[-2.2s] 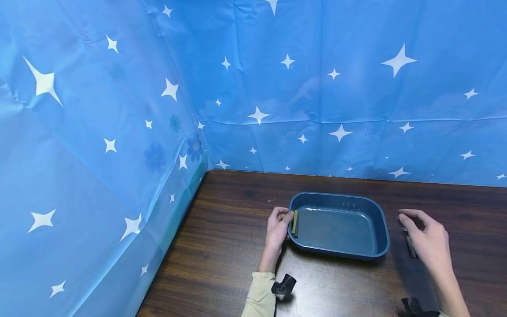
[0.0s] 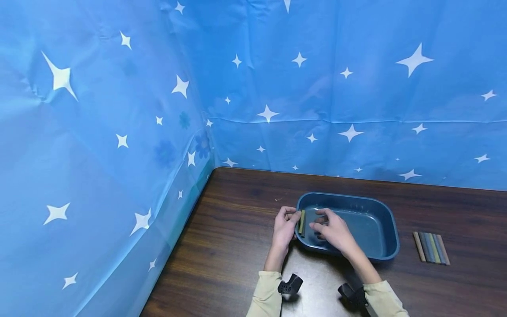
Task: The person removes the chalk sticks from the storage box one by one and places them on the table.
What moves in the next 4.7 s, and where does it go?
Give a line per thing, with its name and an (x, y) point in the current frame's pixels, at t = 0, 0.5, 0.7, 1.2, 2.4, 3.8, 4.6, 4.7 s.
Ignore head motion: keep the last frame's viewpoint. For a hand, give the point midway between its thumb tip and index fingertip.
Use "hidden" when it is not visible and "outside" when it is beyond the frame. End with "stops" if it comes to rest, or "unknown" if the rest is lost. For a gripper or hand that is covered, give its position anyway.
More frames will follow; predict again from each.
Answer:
yellow chalk stick: (302, 221) (302, 221) (302, 221) (302, 221) (303, 220) (330, 214) (364, 209) (366, 209)
right hand: (303, 214) (299, 213) (299, 212) (295, 212) (295, 212) (319, 204) (350, 198) (352, 198)

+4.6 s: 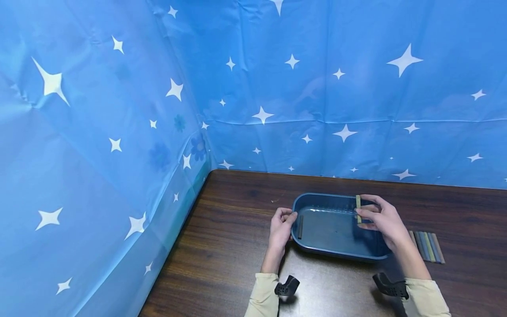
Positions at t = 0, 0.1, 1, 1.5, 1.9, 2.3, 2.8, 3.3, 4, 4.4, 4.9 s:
yellow chalk stick: (359, 209) (361, 209) (378, 210) (392, 211) (407, 214) (410, 219) (424, 224) (440, 234) (450, 247) (448, 248) (443, 249)
right hand: (345, 198) (348, 198) (364, 201) (375, 202) (388, 202) (393, 204) (406, 210) (422, 216) (435, 233) (431, 234) (430, 233)

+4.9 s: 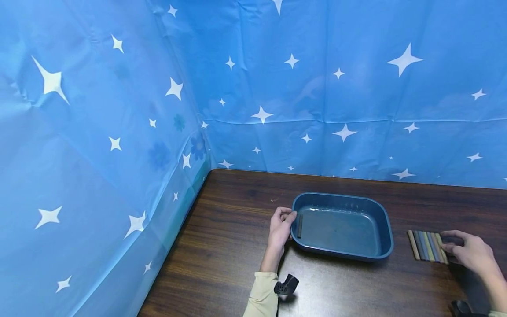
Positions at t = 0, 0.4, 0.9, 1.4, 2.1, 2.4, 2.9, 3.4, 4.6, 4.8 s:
right hand: (429, 233) (440, 231) (428, 214) (400, 206) (348, 203) (330, 205) (316, 205) (306, 210) (288, 216) (287, 217)

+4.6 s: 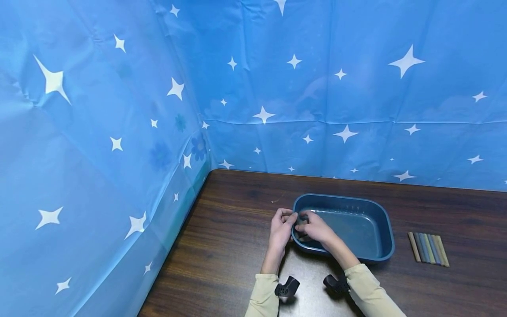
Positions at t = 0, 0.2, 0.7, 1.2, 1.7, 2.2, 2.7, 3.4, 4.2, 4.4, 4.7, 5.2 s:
dark gray chalk stick: (299, 225) (300, 225) (300, 224) (307, 223) (320, 220) (335, 217) (352, 217) (372, 219) (393, 223) (398, 225) (406, 227) (425, 235)
right hand: (289, 217) (288, 218) (291, 214) (297, 212) (309, 208) (323, 206) (338, 205) (358, 206) (375, 210) (381, 212) (390, 214) (404, 221)

